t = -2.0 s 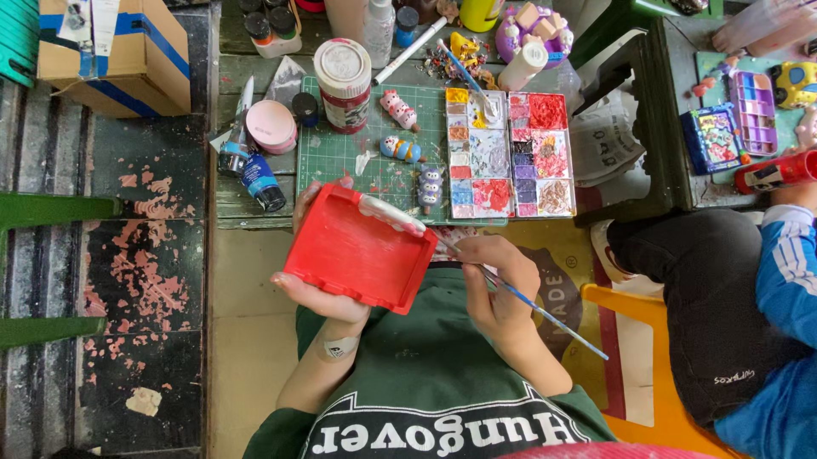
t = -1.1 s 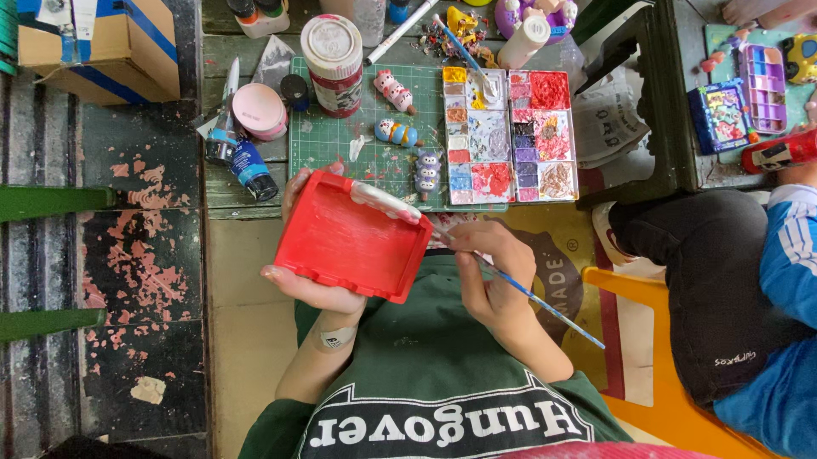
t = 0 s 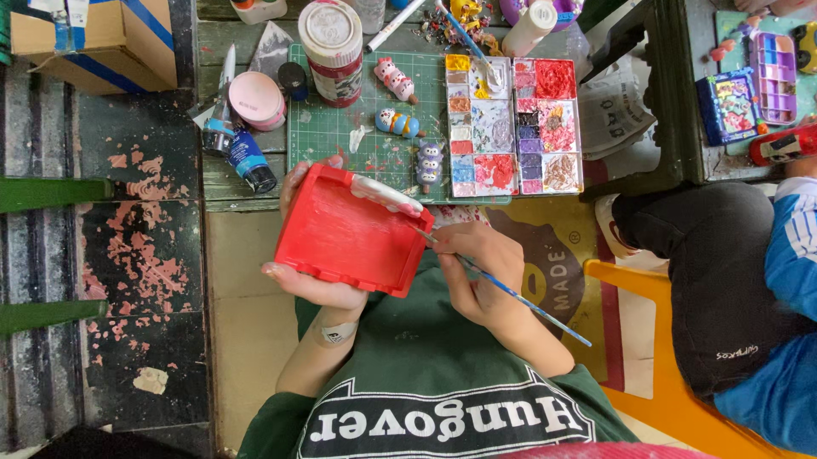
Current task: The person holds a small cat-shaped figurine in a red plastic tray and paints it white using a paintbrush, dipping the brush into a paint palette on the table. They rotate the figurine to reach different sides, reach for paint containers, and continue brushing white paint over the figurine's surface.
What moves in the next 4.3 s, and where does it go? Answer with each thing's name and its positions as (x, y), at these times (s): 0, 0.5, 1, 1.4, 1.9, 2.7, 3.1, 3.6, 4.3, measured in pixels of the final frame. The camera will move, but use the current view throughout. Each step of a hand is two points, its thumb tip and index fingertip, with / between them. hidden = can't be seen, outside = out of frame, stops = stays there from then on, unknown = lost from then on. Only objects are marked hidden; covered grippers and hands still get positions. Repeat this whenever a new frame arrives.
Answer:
red tray with white cat figurine: (354, 229) (351, 228) (344, 224) (324, 207) (309, 193) (330, 205) (328, 204) (324, 206) (321, 204)
thin blue paintbrush: (506, 288) (501, 274) (498, 269) (546, 250) (512, 221) (501, 208) stops
left hand: (256, 264)/(312, 171) (255, 262)/(308, 168) (247, 256)/(304, 164) (219, 238)/(269, 139) (195, 192)/(270, 115) (241, 159)/(323, 120) (229, 164)/(318, 126) (224, 171)/(313, 130) (220, 172)/(307, 128)
right hand: (444, 248)/(445, 244) (442, 239)/(443, 235) (439, 232)/(439, 227) (492, 212)/(490, 206) (460, 204)/(463, 196) (449, 214)/(455, 203) (447, 221)/(459, 215) (440, 220)/(451, 215) (440, 214)/(453, 207)

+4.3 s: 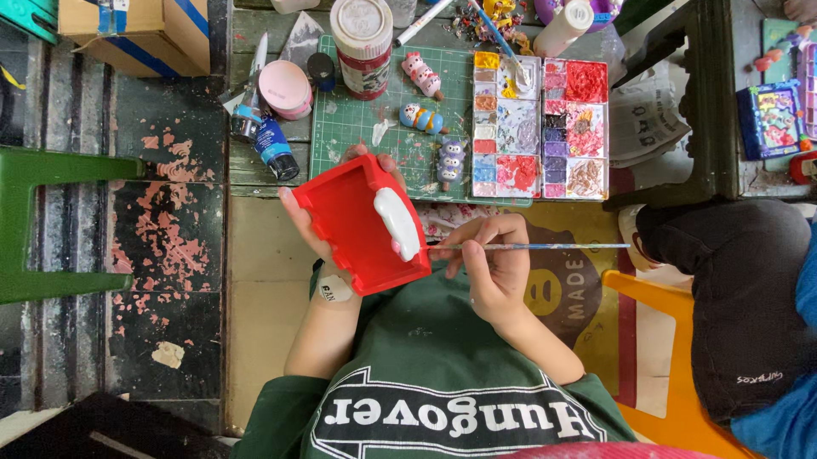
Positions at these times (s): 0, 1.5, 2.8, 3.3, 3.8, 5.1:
red tray with white cat figurine: (363, 224) (364, 224) (372, 224) (380, 208) (375, 206) (427, 209)
thin blue paintbrush: (526, 246) (530, 270) (541, 263) (547, 221) (523, 216) (547, 179)
left hand: (276, 190)/(357, 156) (276, 196)/(361, 157) (282, 201)/(367, 157) (296, 199)/(355, 136) (329, 222)/(329, 149) (433, 263)/(394, 200)
right hand: (471, 242)/(483, 236) (467, 256)/(479, 249) (477, 247)/(489, 240) (514, 206)/(522, 203) (485, 208)/(489, 203) (522, 164)/(523, 159)

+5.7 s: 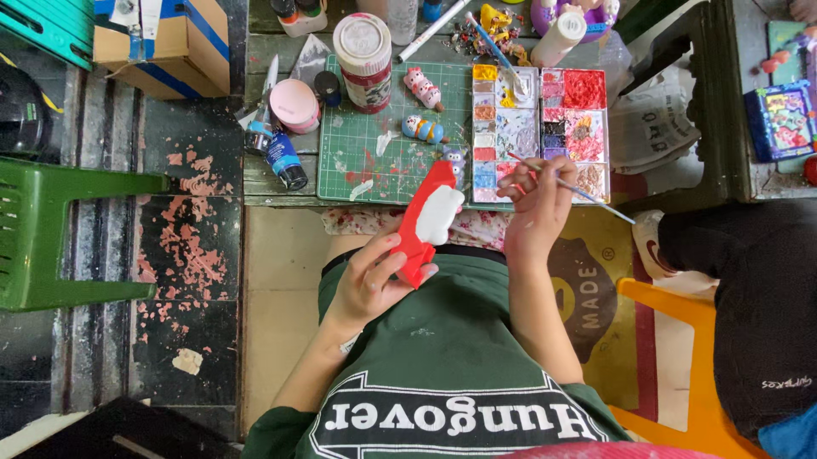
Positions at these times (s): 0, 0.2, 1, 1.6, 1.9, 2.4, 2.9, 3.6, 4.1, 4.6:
red tray with white cat figurine: (426, 223) (420, 223) (410, 212) (405, 217) (398, 223) (400, 235) (398, 252) (371, 226) (380, 208) (388, 194)
thin blue paintbrush: (571, 187) (557, 187) (546, 194) (543, 200) (538, 205) (531, 214) (550, 220) (494, 258) (483, 252) (470, 242)
left hand: (433, 271)/(401, 255) (428, 271)/(387, 259) (391, 256)/(356, 188) (365, 252)/(357, 196) (351, 256)/(347, 197) (376, 275)/(343, 205) (369, 286)/(342, 208) (303, 191)/(360, 173) (310, 167)/(364, 152) (400, 244)/(371, 144)
right hand: (551, 168)/(549, 164) (530, 169)/(526, 165) (510, 176)/(510, 172) (506, 183)/(509, 178) (500, 190)/(503, 184) (492, 205)/(495, 199) (507, 208)/(509, 203) (458, 233)/(459, 222) (434, 242)/(456, 215) (427, 239)/(448, 215)

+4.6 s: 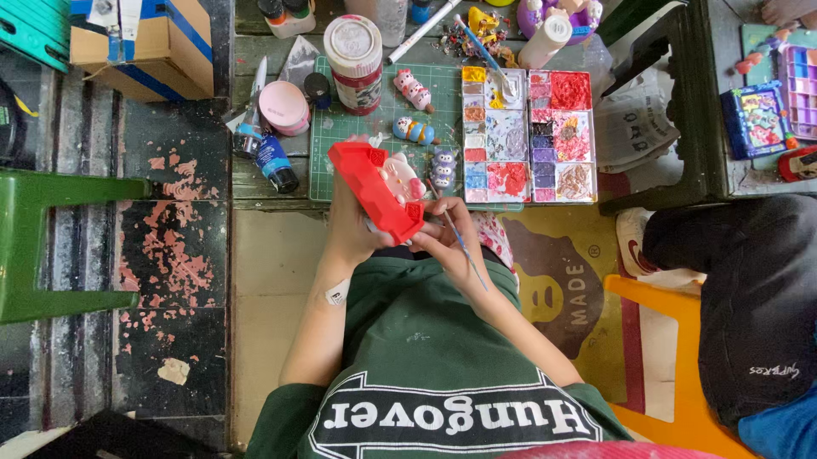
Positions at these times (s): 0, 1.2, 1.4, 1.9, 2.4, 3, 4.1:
red tray with white cat figurine: (379, 193) (388, 262) (390, 263) (397, 265) (400, 265) (399, 267) (400, 273)
thin blue paintbrush: (460, 238) (504, 195) (504, 199) (504, 203) (505, 205) stops
left hand: (393, 240)/(362, 145) (334, 334)/(427, 217) (335, 331)/(428, 215) (344, 335)/(426, 219) (348, 337)/(425, 216) (343, 336)/(426, 219) (350, 343)/(425, 221)
right hand: (418, 236)/(437, 213) (465, 222)/(469, 215) (461, 226)/(470, 221) (453, 231)/(467, 224) (449, 232)/(462, 225) (449, 234)/(461, 227) (449, 237)/(462, 232)

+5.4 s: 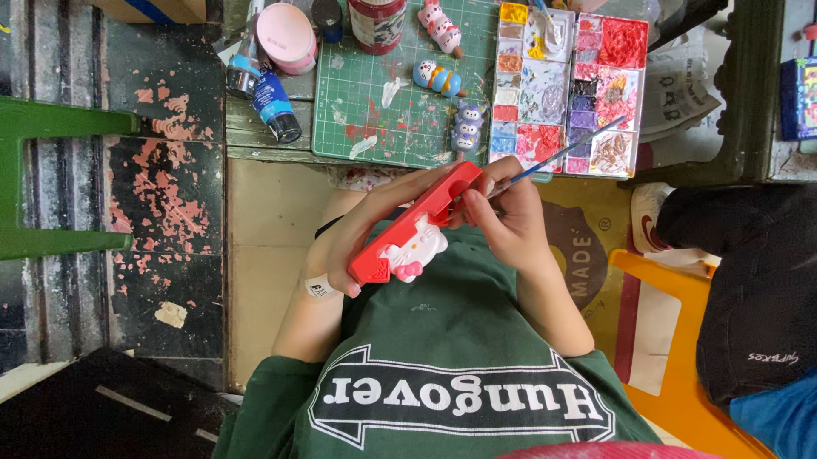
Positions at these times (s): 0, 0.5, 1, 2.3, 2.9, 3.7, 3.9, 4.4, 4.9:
red tray with white cat figurine: (412, 227) (411, 226) (415, 236) (417, 236) (416, 234) (388, 220) (390, 201) (377, 203) (389, 203)
thin blue paintbrush: (536, 167) (541, 175) (541, 177) (541, 177) (541, 175) (612, 183) (606, 180) (554, 183) (539, 182)
left hand: (349, 298)/(449, 172) (346, 295)/(444, 175) (374, 318)/(439, 169) (373, 320)/(437, 178) (374, 318)/(441, 173) (354, 298)/(408, 153) (396, 276)/(375, 135) (430, 247)/(334, 157) (443, 244)/(344, 174)
right hand: (472, 193)/(486, 193) (485, 189)/(499, 189) (481, 188)/(486, 188) (468, 192)/(476, 187) (474, 189)/(479, 185) (577, 155)/(575, 153) (571, 156)/(573, 155) (516, 169)/(519, 162) (497, 173)/(501, 166)

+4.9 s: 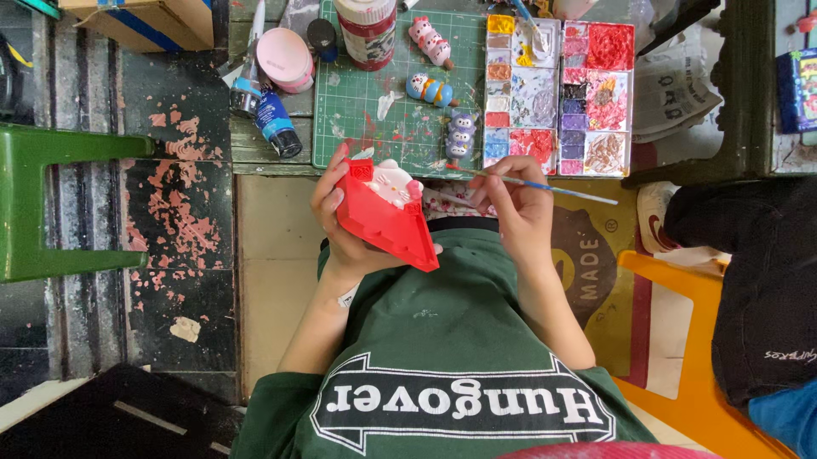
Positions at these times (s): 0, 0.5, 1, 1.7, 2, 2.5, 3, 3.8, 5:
red tray with white cat figurine: (386, 214) (376, 204) (363, 200) (316, 183) (328, 185) (376, 220) (394, 233) (398, 233) (403, 237)
thin blue paintbrush: (536, 186) (541, 182) (587, 156) (715, 22) (690, 24) (508, 169) (531, 175) (532, 183) (534, 189)
left hand: (442, 251)/(340, 189) (438, 237)/(324, 191) (432, 237)/(306, 169) (303, 261)/(310, 134) (303, 238)/(350, 177) (329, 303)/(410, 163) (353, 323)/(417, 169) (363, 326)/(418, 169) (370, 328)/(416, 178)
right hand: (493, 179)/(498, 172) (504, 173)/(508, 167) (555, 145)/(557, 146) (661, 23)/(665, 26) (657, 20)/(662, 27) (483, 174)/(485, 171) (467, 189)/(472, 187) (460, 196)/(471, 189) (462, 199)/(471, 190)

